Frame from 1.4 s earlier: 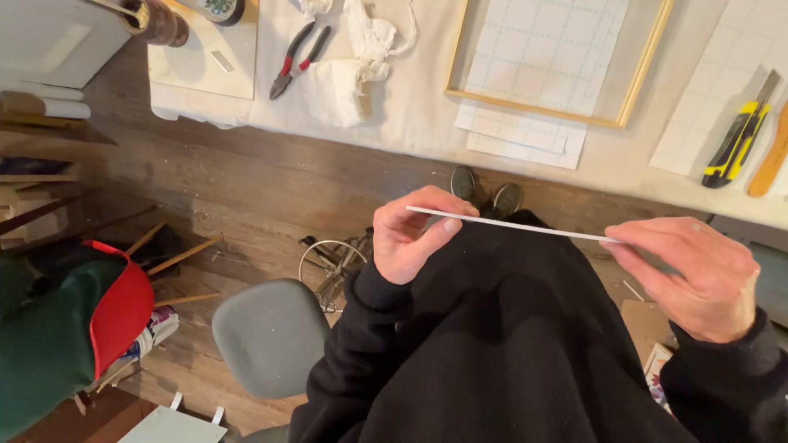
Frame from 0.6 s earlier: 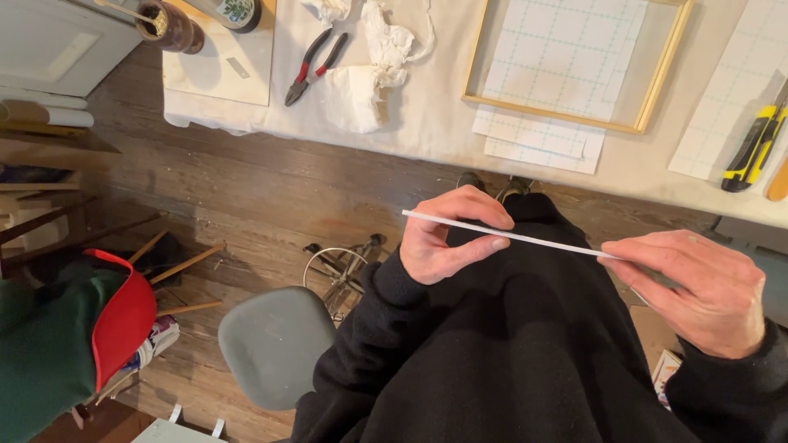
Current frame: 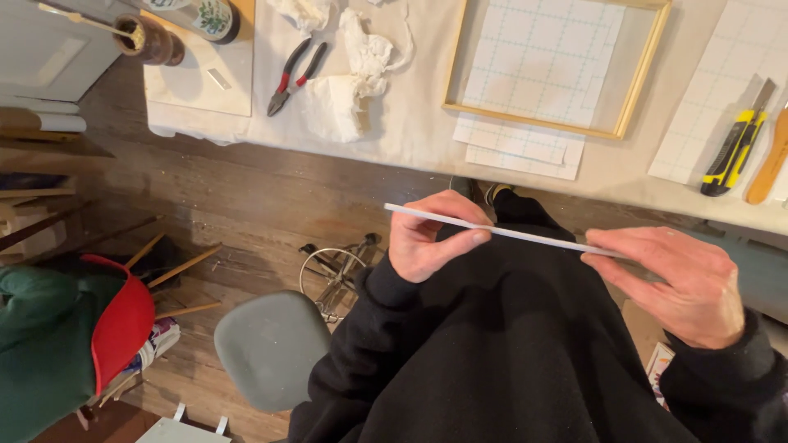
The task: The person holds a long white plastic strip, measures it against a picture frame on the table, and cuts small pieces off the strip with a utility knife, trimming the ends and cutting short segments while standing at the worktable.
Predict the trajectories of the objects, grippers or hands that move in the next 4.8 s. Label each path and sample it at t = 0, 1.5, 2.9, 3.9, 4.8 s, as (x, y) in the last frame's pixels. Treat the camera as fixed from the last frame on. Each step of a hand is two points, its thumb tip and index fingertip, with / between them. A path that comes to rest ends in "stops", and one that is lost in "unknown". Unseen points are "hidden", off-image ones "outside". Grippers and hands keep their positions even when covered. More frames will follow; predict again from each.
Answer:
long white plastic strip: (515, 234) (533, 204) (539, 103) (528, 105) (536, 110)
left hand: (482, 237)/(480, 226) (476, 197)/(475, 186) (541, 119)/(535, 110) (443, 105)/(447, 85) (458, 103)/(456, 97)
right hand: (593, 261)/(599, 238) (663, 240)/(670, 223) (679, 145)/(681, 138) (622, 128)/(620, 121) (619, 132)/(620, 127)

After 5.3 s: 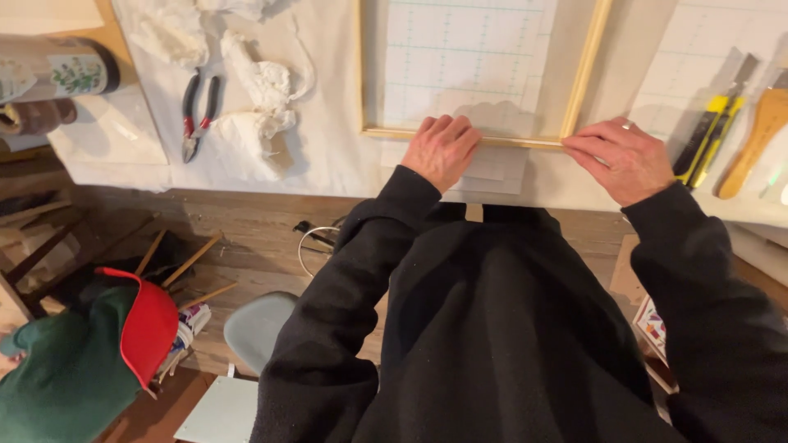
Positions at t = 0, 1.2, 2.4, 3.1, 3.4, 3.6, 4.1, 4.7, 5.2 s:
long white plastic strip: (485, 140) (460, 133) (461, 133) (464, 126) (471, 125) (471, 124) (469, 124) (466, 124) (463, 126)
yellow and black utility knife: (710, 130) (710, 130) outside (583, 206) (578, 197) (582, 195) (575, 196) stops
left hand: (473, 142)/(471, 139) (526, 143)/(534, 139) (531, 138)/(539, 141) (535, 140)/(554, 131) (534, 139)/(558, 129) (533, 139)/(558, 127) (535, 136)/(557, 128) (534, 140)/(554, 132) (532, 143)/(552, 133)
right hand: (571, 152)/(569, 140) (691, 134)/(721, 122) outside/(761, 264) (562, 218)/(585, 195) (550, 213)/(576, 187) (552, 212)/(579, 185) (545, 212)/(574, 186) stops

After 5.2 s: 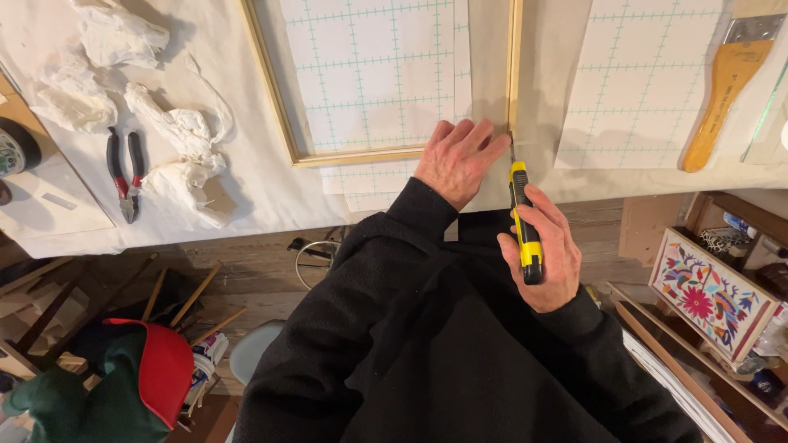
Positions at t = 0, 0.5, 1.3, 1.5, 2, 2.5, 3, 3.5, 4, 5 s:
long white plastic strip: (406, 150) (408, 151) (444, 214) (456, 235) (354, 222) (360, 218) stops
yellow and black utility knife: (524, 219) (525, 220) (629, 319) (558, 303) (480, 253) (473, 247) (478, 249) (478, 248) (472, 245) (470, 245)
left hand: (482, 155)/(500, 142) (483, 151)/(501, 142) (499, 224)/(519, 215) (431, 245)/(444, 231) (418, 219)/(426, 201) stops
right hand: (500, 233)/(524, 206) (501, 235)/(525, 212) (593, 358)/(654, 311) (529, 316)/(571, 277) (480, 274)/(486, 241) (470, 265)/(478, 237) (472, 268)/(484, 242) (473, 266)/(484, 240) (468, 263)/(477, 237) (467, 263)/(475, 236)

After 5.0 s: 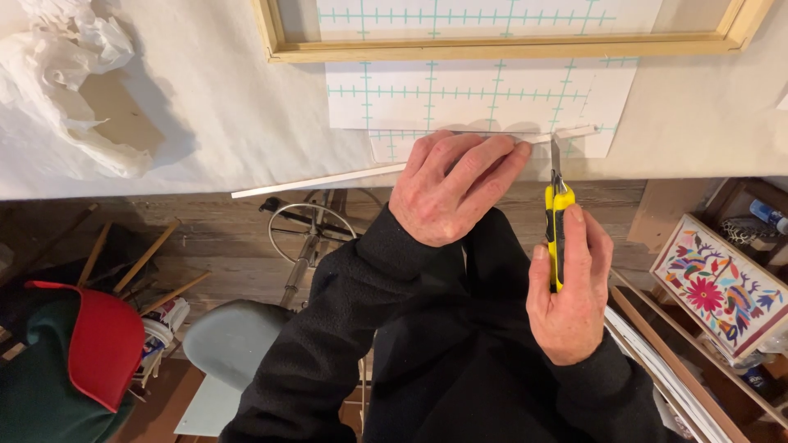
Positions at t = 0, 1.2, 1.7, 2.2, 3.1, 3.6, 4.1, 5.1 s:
long white plastic strip: (396, 167) (395, 169) (403, 164) (404, 167) (396, 168) (389, 168) (378, 181) outside
yellow and black utility knife: (558, 221) (550, 207) (552, 197) (556, 192) (548, 192) (551, 210) (563, 148) (399, 152)
left hand: (495, 171)/(522, 139) (496, 181)/(524, 147) (492, 179)/(548, 148) (493, 187)/(559, 157) (484, 189)/(547, 158) (485, 195)/(535, 159) (474, 182)/(485, 153) (456, 421)/(443, 429)
right hand: (543, 248)/(576, 207) (535, 251)/(567, 201) (540, 255)/(568, 194) (545, 257)/(570, 196) (540, 257)/(563, 199) (535, 257)/(574, 206) (567, 167)/(585, 132) (424, 172)/(417, 155)

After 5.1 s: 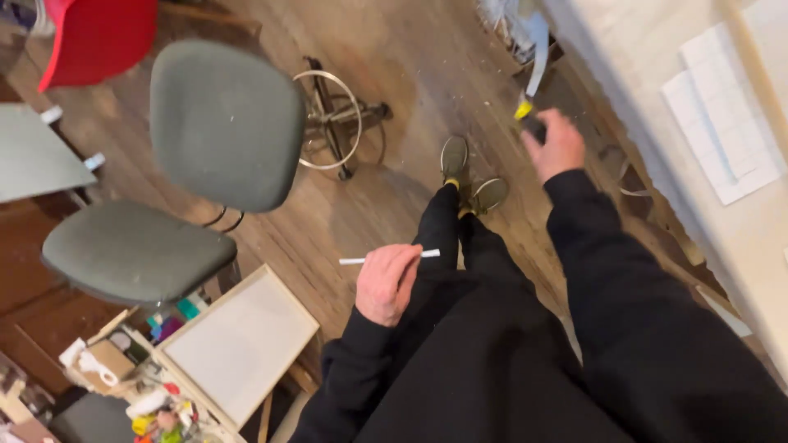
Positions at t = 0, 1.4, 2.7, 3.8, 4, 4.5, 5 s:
long white plastic strip: (389, 257) outside outside outside outside outside outside
yellow and black utility knife: (529, 119) (469, 80) outside outside outside outside outside
left hand: (417, 259)/(416, 248) (299, 6)/outside outside outside outside outside outside
right hand: (520, 147)/(534, 134) (409, 84)/(422, 82) outside outside outside outside outside

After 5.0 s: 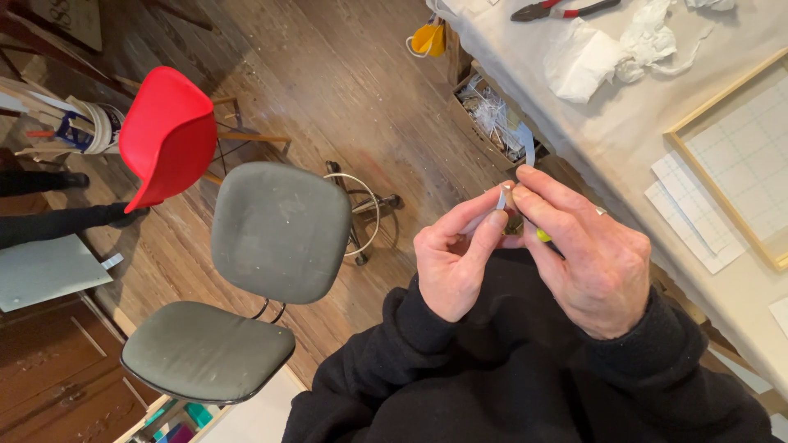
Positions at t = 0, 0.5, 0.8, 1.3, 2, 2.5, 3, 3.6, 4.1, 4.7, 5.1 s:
long white plastic strip: (502, 198) (500, 196) (505, 196) (506, 197) (527, 218) (543, 220) (534, 230) (539, 219) (540, 217) (545, 214) (547, 221)
yellow and black utility knife: (540, 234) (546, 232) (550, 210) (552, 208) (593, 226) (599, 229) (590, 219) (595, 219) (607, 224) (619, 227) (620, 230)
left hand: (499, 220)/(507, 186) (496, 217)/(503, 180) (502, 217)/(508, 184) (502, 218)/(508, 183) (521, 229)/(533, 209) (530, 237)/(544, 216) (534, 241)/(543, 222) (536, 236)/(546, 216) (531, 233)/(546, 214) (534, 229)/(550, 210) (541, 235)/(555, 215)
right hand: (520, 221)/(521, 189) (525, 218)/(527, 190) (529, 224)/(521, 188) (531, 216)/(527, 184) (542, 204)/(541, 195) (571, 189)/(554, 199) (539, 205)/(546, 205) (552, 203)/(549, 204) (577, 191)/(557, 200) (561, 216)/(559, 201) (562, 223)/(563, 211)

